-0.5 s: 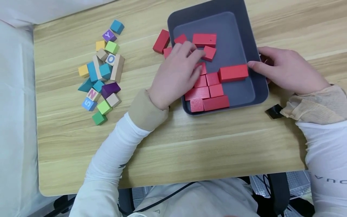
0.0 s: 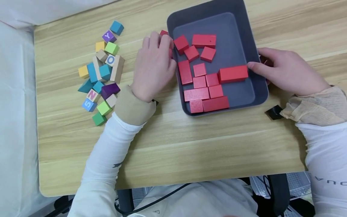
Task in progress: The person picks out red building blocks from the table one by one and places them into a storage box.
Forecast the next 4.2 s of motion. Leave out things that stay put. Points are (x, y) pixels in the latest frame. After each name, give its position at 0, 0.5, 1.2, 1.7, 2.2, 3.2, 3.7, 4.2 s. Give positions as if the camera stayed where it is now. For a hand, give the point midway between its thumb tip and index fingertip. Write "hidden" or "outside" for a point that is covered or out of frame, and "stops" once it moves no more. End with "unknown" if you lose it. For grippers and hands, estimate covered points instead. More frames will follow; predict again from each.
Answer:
long red rectangular block: (163, 34) (163, 34) (163, 34) (163, 34) (163, 34) hidden hidden (165, 43)
left hand: (168, 48) (173, 52) (172, 46) (212, 61) (207, 66) (165, 20) (166, 37) (167, 36)

